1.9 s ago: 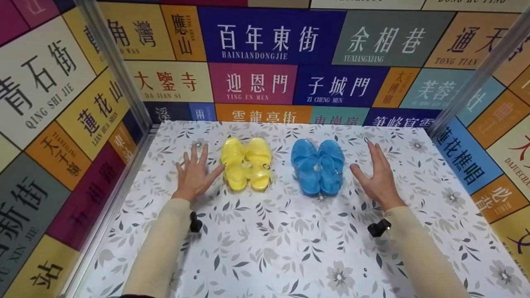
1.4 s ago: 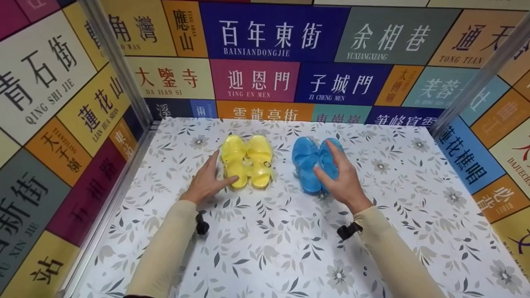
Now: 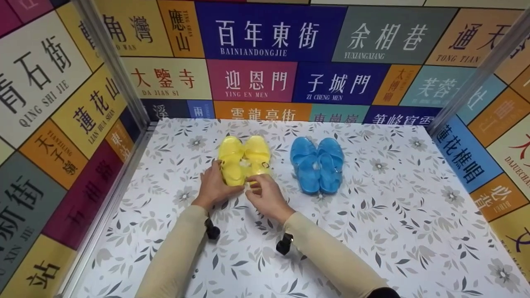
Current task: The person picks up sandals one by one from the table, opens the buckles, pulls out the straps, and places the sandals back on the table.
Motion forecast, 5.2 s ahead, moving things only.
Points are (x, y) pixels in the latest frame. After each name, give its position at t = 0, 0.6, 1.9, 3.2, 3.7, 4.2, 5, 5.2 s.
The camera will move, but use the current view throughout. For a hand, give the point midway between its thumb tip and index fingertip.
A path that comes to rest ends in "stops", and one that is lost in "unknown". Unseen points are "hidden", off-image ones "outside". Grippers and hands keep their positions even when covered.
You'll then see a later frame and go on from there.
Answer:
yellow plastic sandal: (232, 161) (228, 166) (223, 189) (260, 226) (274, 221) stops
left hand: (239, 170) (235, 174) (230, 201) (267, 243) (280, 237) (273, 231) (268, 226) (270, 227)
right hand: (252, 181) (249, 183) (242, 203) (273, 245) (285, 238) (294, 226) (266, 222) (266, 223)

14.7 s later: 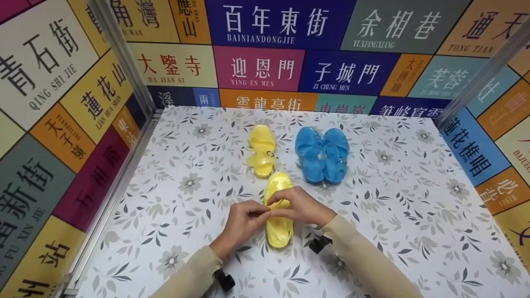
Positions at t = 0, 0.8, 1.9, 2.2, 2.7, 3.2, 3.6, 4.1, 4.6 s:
left hand: (277, 208) (274, 207) (273, 207) (270, 209) (273, 207) (274, 214) (276, 221) (278, 222) (270, 224)
right hand: (274, 206) (279, 205) (283, 197) (287, 190) (279, 192) (292, 193) (296, 222) (284, 224) (276, 224)

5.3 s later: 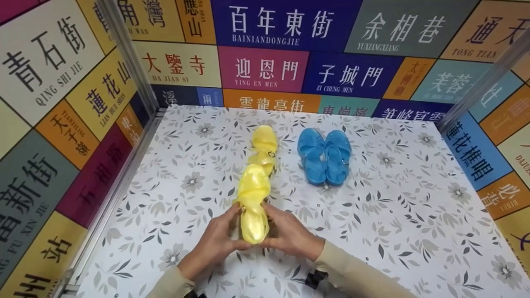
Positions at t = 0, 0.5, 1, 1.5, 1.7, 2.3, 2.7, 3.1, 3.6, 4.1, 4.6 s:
yellow plastic sandal: (253, 204) (242, 187) (234, 172) (232, 167) (232, 164) (235, 154) stops
left hand: (254, 219) (241, 201) (234, 187) (232, 177) (231, 174) (235, 166) (236, 162) (236, 162) (237, 177) (259, 179) (262, 166)
right hand: (261, 218) (252, 199) (246, 184) (243, 175) (243, 173) (246, 165) (246, 166) (246, 170) (261, 183) (285, 176) (281, 166)

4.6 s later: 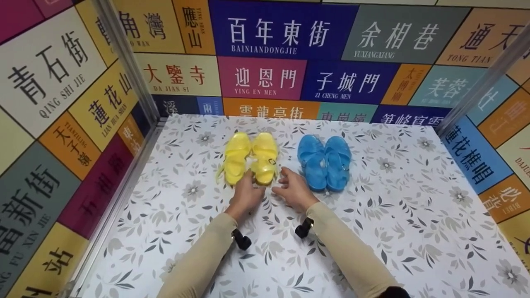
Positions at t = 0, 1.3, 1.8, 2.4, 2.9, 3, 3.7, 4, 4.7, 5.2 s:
yellow plastic sandal: (264, 158) (266, 158) (268, 163) (272, 175) (274, 188) (274, 190) (273, 196) stops
left hand: (262, 173) (271, 171) (272, 176) (274, 189) (276, 203) (276, 205) (269, 210) (263, 194) (289, 200) (290, 199)
right hand: (282, 173) (278, 171) (282, 174) (284, 186) (286, 200) (286, 202) (286, 209) (288, 201) (293, 204) (293, 204)

